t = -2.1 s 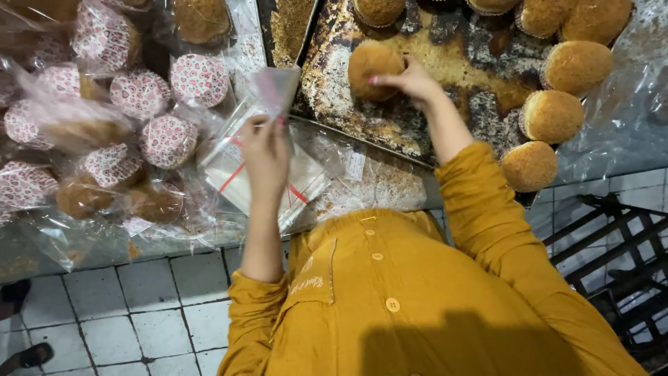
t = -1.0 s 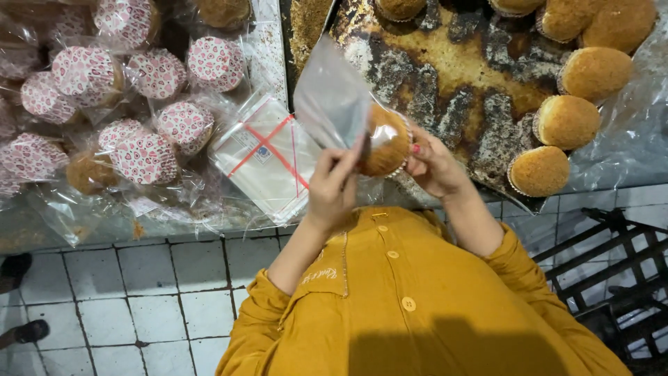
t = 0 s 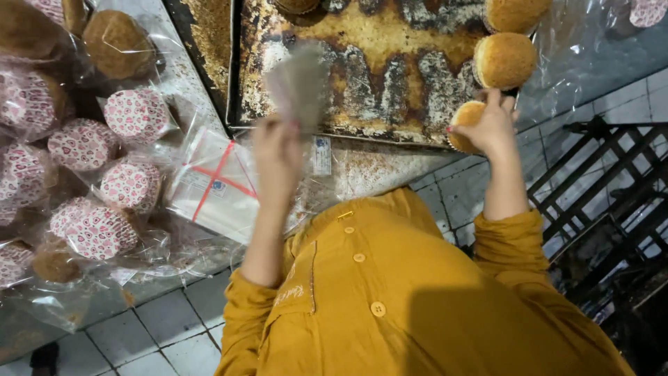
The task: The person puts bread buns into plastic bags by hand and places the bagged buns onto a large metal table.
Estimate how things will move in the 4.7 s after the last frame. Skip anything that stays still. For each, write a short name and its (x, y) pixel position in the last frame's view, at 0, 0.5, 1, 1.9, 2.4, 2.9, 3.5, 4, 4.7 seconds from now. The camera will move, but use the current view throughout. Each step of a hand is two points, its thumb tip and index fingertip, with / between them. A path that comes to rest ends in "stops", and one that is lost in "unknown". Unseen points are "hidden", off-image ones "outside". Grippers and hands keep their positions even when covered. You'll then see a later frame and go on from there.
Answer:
bread bun in paper cup: (468, 126) (441, 142) (408, 141) (359, 137) (330, 131) outside hidden hidden hidden
bread bun in paper cup: (505, 61) (505, 61) (505, 61) (505, 61) (505, 61) (505, 61) (487, 52) (373, 150) (373, 121)
bunch of clear plastic bags: (296, 87) (376, 106) (367, 75) (319, 104) (294, 108) outside (284, 92) (368, 74) (339, 76)
left hand: (297, 132)/(300, 127) (364, 123)/(370, 126) (348, 142)/(364, 127) (332, 147)/(336, 129) (308, 143)/(314, 141) outside (295, 120)/(296, 111) (365, 125)/(372, 114) (337, 135)/(344, 122)
right hand: (453, 130)/(482, 97) (411, 168)/(423, 126) (384, 158)/(412, 121) (382, 128)/(376, 120) (358, 103)/(369, 99) (468, 53)/(484, 43) (485, 48)/(489, 68) (384, 173)/(373, 132) (398, 121)/(394, 107)

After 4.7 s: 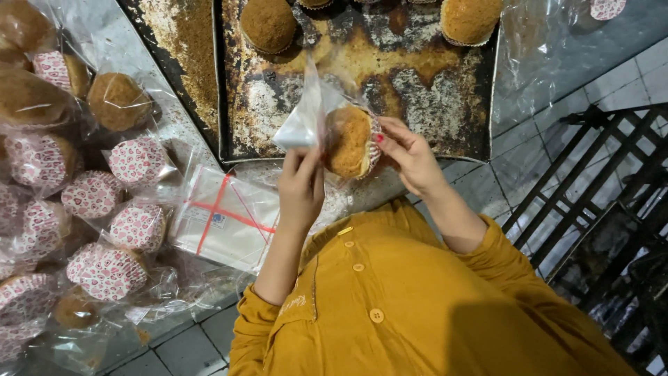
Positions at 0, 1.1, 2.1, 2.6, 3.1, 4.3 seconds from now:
bread bun in paper cup: (351, 141) (339, 153) hidden hidden hidden hidden
bread bun in paper cup: (471, 19) (471, 19) (408, 50) (341, 133) (334, 137) (335, 146)
bunch of clear plastic bags: (313, 104) (304, 123) (267, 69) (287, 83) (285, 79) (292, 102)
left hand: (319, 158)/(323, 146) (306, 155)/(309, 150) (260, 107)/(263, 96) (296, 122)/(302, 118) (295, 144)/(301, 125) (298, 146)/(301, 130)
right hand: (376, 138)/(371, 125) (365, 138)/(351, 136) (412, 41)/(418, 40) (353, 153)/(352, 120) (362, 127)/(349, 107) (354, 122)/(342, 121)

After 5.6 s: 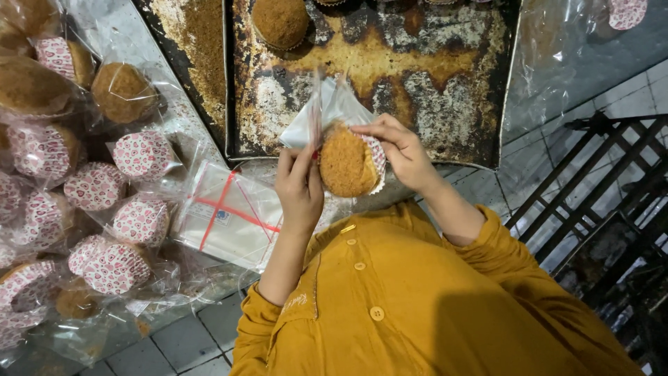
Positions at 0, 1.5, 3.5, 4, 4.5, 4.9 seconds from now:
bread bun in paper cup: outside outside outside outside (334, 171) (336, 158)
bunch of clear plastic bags: (316, 110) hidden outside (225, 120) (302, 112) (307, 110)
left hand: (309, 157)/(314, 140) (55, 53)/(81, 76) outside (213, 147)/(220, 145) (319, 150)/(324, 140) (321, 185)/(330, 178)
right hand: (380, 139)/(357, 126) outside (392, 30)/(388, 29) outside (355, 181)/(339, 150) (335, 179)/(345, 144)

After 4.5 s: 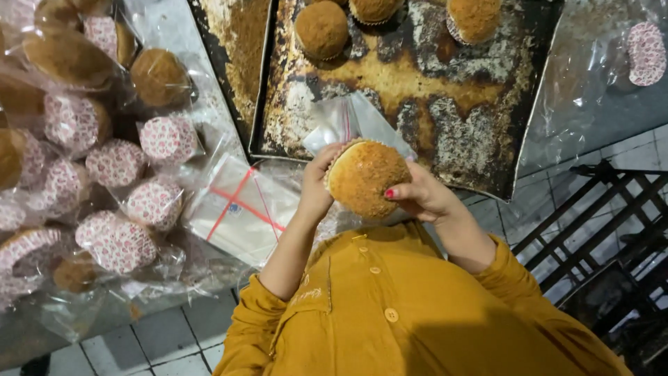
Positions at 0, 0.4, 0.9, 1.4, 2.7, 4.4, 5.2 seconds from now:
bread bun in paper cup: (367, 179) (369, 166) (294, 190) hidden hidden hidden hidden
bread bun in paper cup: (322, 29) (322, 29) (322, 29) (316, 38) (356, 192) (93, 132) hidden
bread bun in paper cup: (374, 8) (374, 8) (374, 8) (374, 8) (374, 8) (374, 8) (345, 134)
bunch of clear plastic bags: (336, 120) (343, 118) (244, 166) (126, 116) (299, 137) (47, 127) (290, 102)
left hand: (347, 159)/(353, 149) (344, 192)/(354, 186) (220, 175)/(230, 164) (162, 160)/(174, 161) (312, 177)/(318, 169) (13, 198)/(15, 176) (296, 135)/(303, 132)
right hand: (381, 192)/(367, 161) (359, 188)/(373, 156) (362, 144)/(358, 128) (313, 29)/(334, 40) (371, 207)/(365, 178) (370, 88)/(378, 79) (354, 135)/(347, 112)

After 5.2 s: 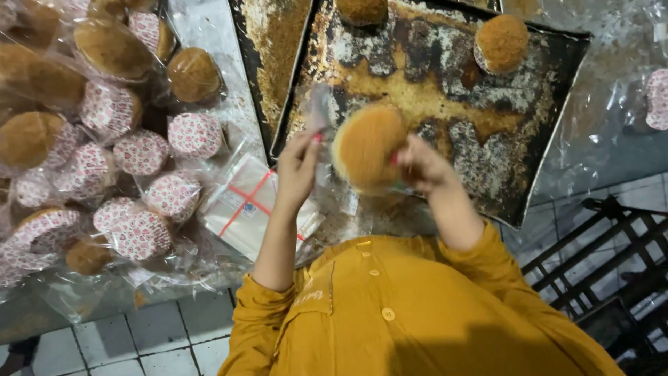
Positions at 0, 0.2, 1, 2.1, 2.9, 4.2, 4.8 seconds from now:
bread bun in paper cup: (369, 147) (365, 200) (376, 169) (171, 81) hidden hidden hidden
bread bun in paper cup: (501, 44) (501, 44) (501, 44) (489, 59) (382, 168) hidden hidden
bread bun in paper cup: (361, 9) (361, 9) (361, 9) (361, 9) hidden (354, 8) (330, 58)
bunch of clear plastic bags: (317, 110) (351, 125) (347, 137) (143, 82) (362, 117) hidden (254, 98)
left hand: (319, 142)/(325, 140) (355, 169)/(363, 164) (345, 191)/(354, 182) (150, 115)/(141, 103) (349, 144)/(357, 134) outside/(4, 131) (259, 128)/(258, 120)
right hand: (379, 149)/(373, 126) (377, 213)/(367, 182) (396, 183)/(404, 155) (502, 62)/(520, 59) (379, 191)/(369, 143) outside/(384, 6) (333, 69)/(346, 42)

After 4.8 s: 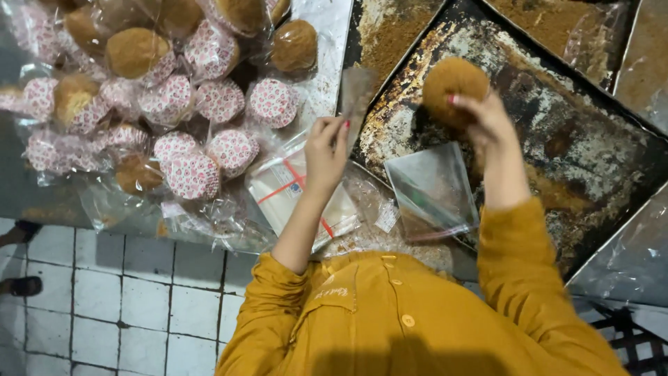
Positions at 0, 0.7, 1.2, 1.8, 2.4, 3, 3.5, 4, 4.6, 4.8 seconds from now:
bread bun in paper cup: (455, 91) (435, 211) (409, 212) hidden hidden hidden hidden hidden hidden hidden
bunch of clear plastic bags: (355, 96) (419, 157) (387, 179) (341, 176) (307, 173) hidden hidden hidden hidden hidden
clear plastic bag: (431, 192) (431, 192) (431, 192) (432, 193) (412, 191) stops
bagged bun in heart-patterned cup: (192, 174) (192, 174) (192, 174) (192, 174) (192, 174) (192, 174) (107, 204) (36, 271) (37, 229) (10, 245)
left hand: (347, 124)/(349, 117) (403, 215)/(417, 208) (391, 210)/(394, 204) (242, 93)/(248, 97) (346, 205)/(328, 178) (208, 180)/(178, 174) (135, 210)/(132, 200) outside (41, 233)/(33, 166) outside
right hand: (443, 98)/(462, 77) (406, 224)/(453, 192) (424, 208)/(437, 204) (479, 213)/(486, 209) (394, 228)/(394, 219) (254, 240)/(254, 232) (159, 243)/(129, 196) (107, 239)/(78, 193) (53, 263)/(111, 171) (27, 262)/(71, 180)

